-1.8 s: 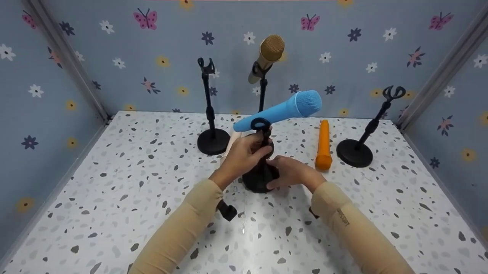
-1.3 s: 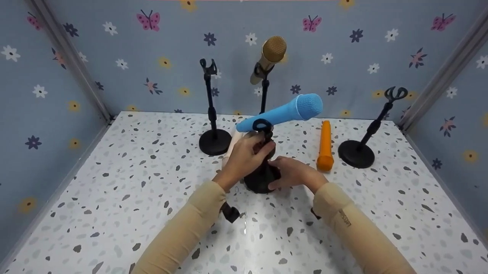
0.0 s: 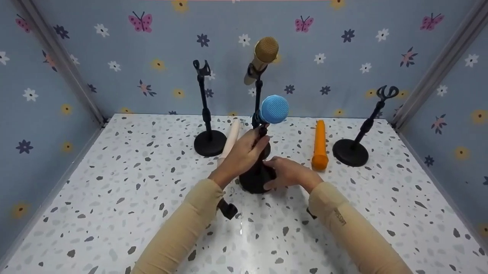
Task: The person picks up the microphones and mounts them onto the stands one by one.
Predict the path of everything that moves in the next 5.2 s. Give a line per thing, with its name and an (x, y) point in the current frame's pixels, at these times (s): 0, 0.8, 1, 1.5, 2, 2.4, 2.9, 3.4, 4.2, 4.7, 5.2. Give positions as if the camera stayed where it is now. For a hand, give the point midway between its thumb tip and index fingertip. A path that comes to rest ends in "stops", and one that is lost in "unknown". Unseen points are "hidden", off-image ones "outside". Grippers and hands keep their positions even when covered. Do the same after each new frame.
blue microphone: (271, 111) (267, 112) (266, 113) (266, 113) (272, 100) (272, 95) (273, 93) stops
left hand: (264, 133) (262, 132) (264, 134) (264, 136) (264, 125) stops
right hand: (258, 171) (258, 171) (258, 171) (258, 170) (258, 171) (258, 170) (254, 158) (254, 145) stops

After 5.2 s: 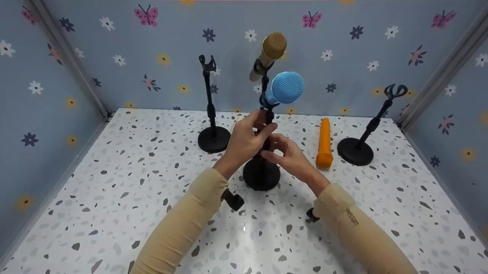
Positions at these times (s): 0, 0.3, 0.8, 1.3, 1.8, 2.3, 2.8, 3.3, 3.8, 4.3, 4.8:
left hand: (268, 119) (269, 120) (268, 119) (267, 119) (267, 120) (267, 123) (252, 168) (250, 176) (251, 177) (251, 175) (259, 172)
right hand: (257, 141) (257, 142) (256, 141) (256, 142) (254, 142) (254, 142) (263, 158) (264, 176) (265, 174) (265, 173) (274, 175)

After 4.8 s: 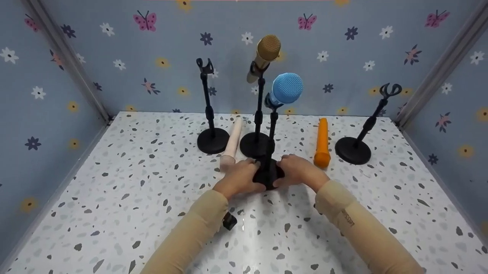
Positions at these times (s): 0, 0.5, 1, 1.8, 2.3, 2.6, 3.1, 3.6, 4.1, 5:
black stand with blue microphone: (271, 145) (289, 138) (293, 131) (295, 122) stops
blue microphone: (283, 91) (308, 83) (314, 76) (314, 66) stops
left hand: (257, 172) (274, 162) (278, 156) (282, 147) (280, 145) (280, 145) (278, 147) (266, 140) (223, 138) (204, 144)
right hand: (272, 175) (289, 170) (292, 163) (292, 152) (292, 151) (292, 150) (291, 146) (286, 145) (269, 145) (230, 146)

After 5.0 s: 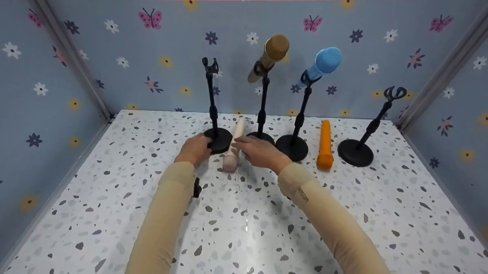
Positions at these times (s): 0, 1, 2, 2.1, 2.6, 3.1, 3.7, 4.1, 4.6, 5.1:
pale pink microphone: (235, 145) (239, 154) (231, 159) (233, 158) (246, 155) (270, 156) (292, 163) stops
left hand: (206, 143) (207, 144) (209, 145) (209, 146) (208, 145) (208, 145) (207, 148) (204, 115) (208, 103) (209, 106)
right hand: (234, 146) (230, 158) (218, 156) (218, 155) (229, 154) (255, 156) (275, 160) stops

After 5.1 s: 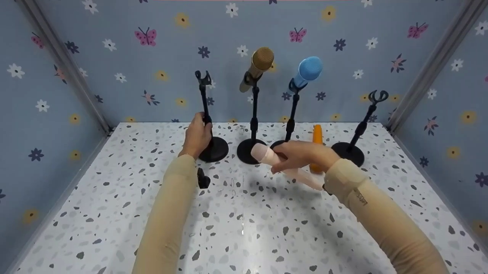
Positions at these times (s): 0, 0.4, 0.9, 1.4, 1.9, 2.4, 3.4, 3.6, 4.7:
pale pink microphone: (287, 167) (288, 168) (290, 171) (284, 165) (283, 154) (294, 156) (304, 106) (306, 102) (323, 79)
black microphone stand: (207, 122) (208, 124) (212, 133) (221, 139) (236, 147) (252, 149) (265, 147) stops
left hand: (203, 115) (206, 120) (210, 130) (220, 136) (234, 144) (249, 146) (265, 134) (264, 130) (266, 125)
right hand: (270, 164) (273, 166) (274, 169) (268, 161) (268, 150) (278, 153) (295, 89) (296, 88) (304, 72)

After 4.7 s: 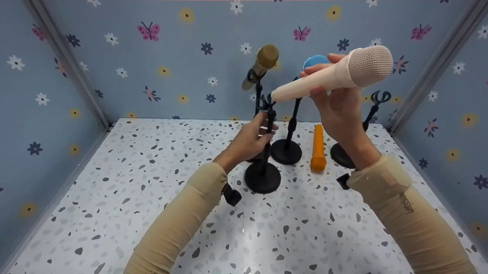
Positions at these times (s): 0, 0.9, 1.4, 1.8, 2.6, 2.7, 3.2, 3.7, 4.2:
pale pink microphone: (330, 78) (301, 80) (297, 80) (290, 79) (291, 78) (290, 79) (289, 86) (292, 82) (271, 84)
left hand: (269, 123) (274, 122) (274, 122) (273, 123) (273, 110) stops
right hand: (311, 70) (281, 74) (276, 77) (270, 81) (270, 81) (269, 83) (266, 90) (270, 87) (253, 95)

